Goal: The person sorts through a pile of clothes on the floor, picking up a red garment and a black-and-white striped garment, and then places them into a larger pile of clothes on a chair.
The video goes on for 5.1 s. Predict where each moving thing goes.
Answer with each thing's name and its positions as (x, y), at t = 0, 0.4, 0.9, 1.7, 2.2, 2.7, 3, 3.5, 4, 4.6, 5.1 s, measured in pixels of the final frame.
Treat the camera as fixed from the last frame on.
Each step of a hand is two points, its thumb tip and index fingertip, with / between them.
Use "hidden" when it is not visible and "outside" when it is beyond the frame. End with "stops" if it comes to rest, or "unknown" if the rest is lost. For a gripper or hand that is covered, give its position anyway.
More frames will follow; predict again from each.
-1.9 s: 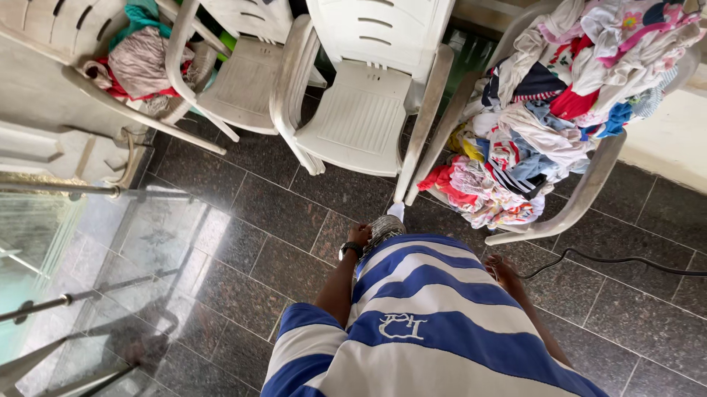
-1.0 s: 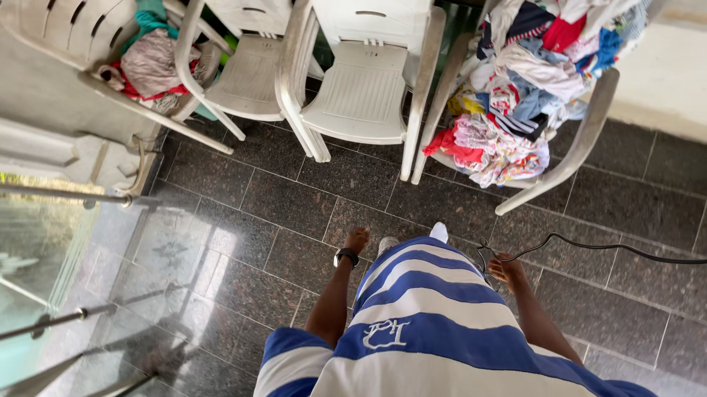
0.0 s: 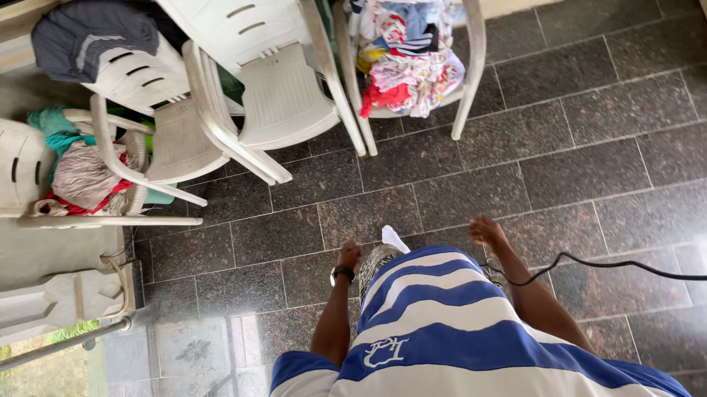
left hand: (360, 238)/(359, 241) (373, 280)/(372, 282) (353, 312)/(352, 311) (302, 366)/(299, 371) (350, 326)/(348, 321) (285, 396)/outside (275, 379)/(270, 380) (257, 346)/(257, 344) (212, 343)/(208, 351) (220, 324)/(219, 333) (228, 292)/(229, 297)
right hand: (468, 214)/(466, 217) (475, 272)/(472, 276) (484, 316)/(480, 317) (445, 385)/(442, 384) (430, 396)/(430, 391) outside outside outside outside/(331, 390) (322, 347)/(326, 344) (331, 315)/(335, 313)

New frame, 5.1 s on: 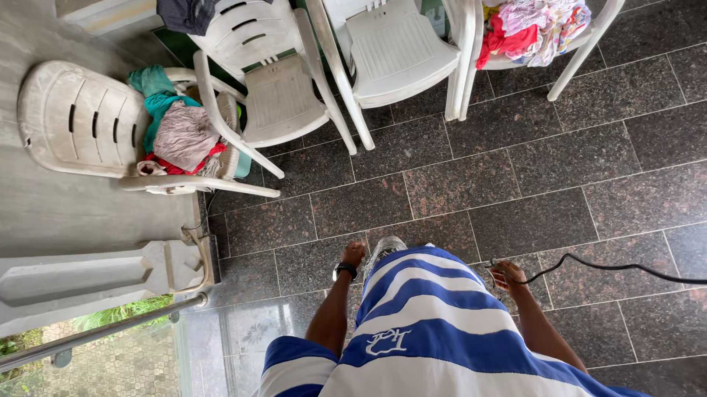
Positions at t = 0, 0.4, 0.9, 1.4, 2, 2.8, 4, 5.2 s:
left hand: (367, 240)/(367, 246) (368, 226)/(368, 229) (357, 132)/(356, 139) (354, 142)/(356, 147) (361, 84)/(360, 90) (323, 51)/(319, 68) (310, 29)/(320, 54) (318, 53)/(329, 66)
right hand: (494, 257)/(493, 257) (488, 220)/(485, 224) (484, 152)/(481, 159) (475, 128)/(473, 133) (486, 7)/(485, 18) (483, 30)/(480, 39) outside outside

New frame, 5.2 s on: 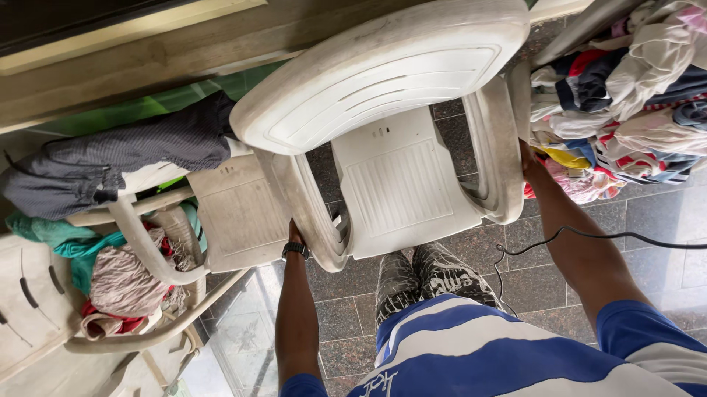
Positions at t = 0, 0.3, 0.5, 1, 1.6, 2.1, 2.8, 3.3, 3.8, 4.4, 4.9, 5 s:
left hand: (294, 206)/(310, 207) (294, 203)/(309, 201) (291, 208)/(310, 206) (286, 228)/(308, 222) (267, 250)/(286, 243) (274, 283)/(295, 272) (271, 323)/(288, 309) (259, 347)/(274, 341) outside outside outside outside
right hand: (505, 130)/(487, 139) (505, 127)/(487, 135) (508, 132)/(489, 139) (531, 156)/(511, 161) (554, 190)/(529, 187) (574, 239)/(549, 229) (571, 321)/(548, 303) (577, 391)/(553, 365) outside outside outside outside

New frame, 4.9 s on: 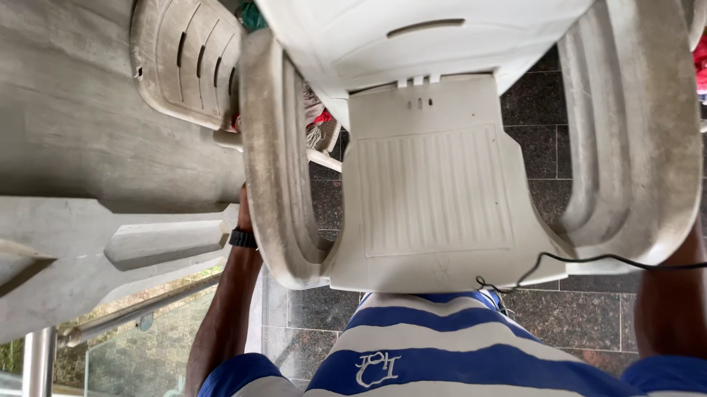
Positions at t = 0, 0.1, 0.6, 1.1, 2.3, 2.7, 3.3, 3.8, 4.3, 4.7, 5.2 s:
left hand: (256, 177)/(277, 175) (250, 182)/(272, 178) (243, 171)/(265, 168) (217, 103)/(246, 105) (269, 55)/(281, 58) (292, 39)/(304, 45) (297, 31)/(308, 38) (302, 35)/(313, 44) (306, 46)/(316, 55) (306, 51)/(316, 61) (307, 58)/(317, 68)
right hand: (663, 139)/(633, 133) (654, 144)/(627, 138) (649, 141)/(622, 135) (560, 123)/(541, 121) (528, 22)/(515, 28) (506, 9)/(495, 18) (483, 11)/(474, 22) (475, 17)/(468, 29) (472, 29)/(465, 40) (471, 35)/(464, 46) (472, 41)/(464, 53)

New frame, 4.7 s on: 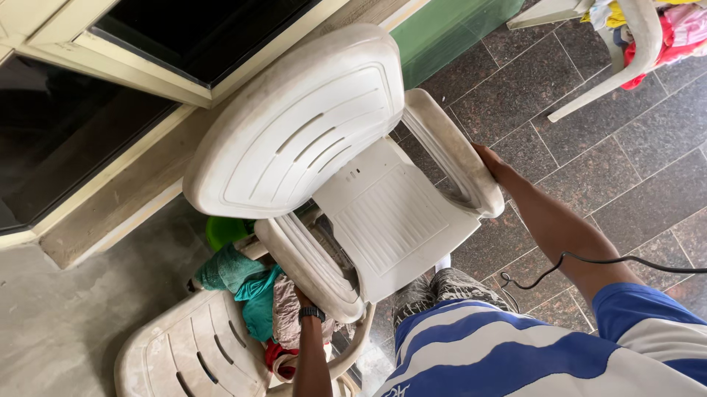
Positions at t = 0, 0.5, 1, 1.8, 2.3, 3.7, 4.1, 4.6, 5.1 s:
stack of white plastic chairs: (356, 174) (356, 174) (356, 174) (344, 176) (331, 151) stops
left hand: (298, 270)/(309, 261) (303, 275)/(314, 265) (297, 277)/(307, 266) (379, 302)/(355, 306) (524, 272)/(518, 278) (643, 170)/(633, 172) (639, 171)/(632, 180) (670, 148)/(665, 158) outside
right hand: (468, 148)/(462, 155) (477, 157)/(468, 164) (480, 181)/(483, 171) (537, 315)/(539, 311) (587, 352)/(581, 348) outside/(701, 251) outside outside outside

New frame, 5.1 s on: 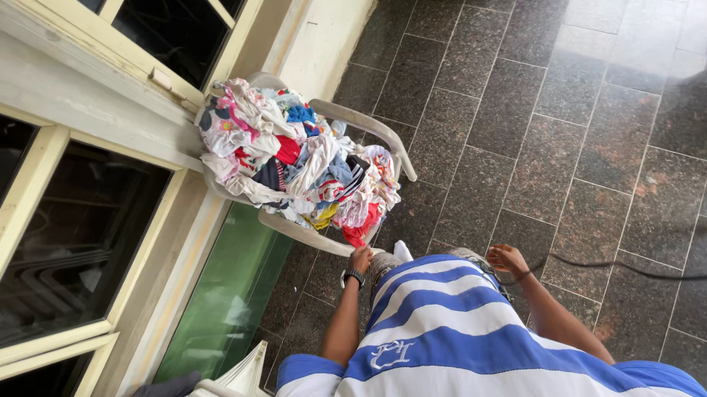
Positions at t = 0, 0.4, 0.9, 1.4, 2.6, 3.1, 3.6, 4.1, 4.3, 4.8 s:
left hand: (371, 239)/(375, 244) (358, 248)/(361, 259) (354, 234)/(363, 243) (361, 261)/(365, 262) (309, 225)/(292, 241) (307, 223)/(296, 238) (307, 225)/(302, 237) (304, 222)/(301, 235) (308, 227)/(305, 238) (312, 237)/(313, 252)
right hand: (488, 245)/(485, 245) (463, 190)/(461, 191) (425, 146)/(423, 149) (398, 137)/(398, 140) (338, 108)/(339, 101) (341, 115)/(340, 102) (332, 115)/(336, 106) (329, 114)/(335, 110) (330, 116)/(336, 112) (328, 123)/(334, 116)

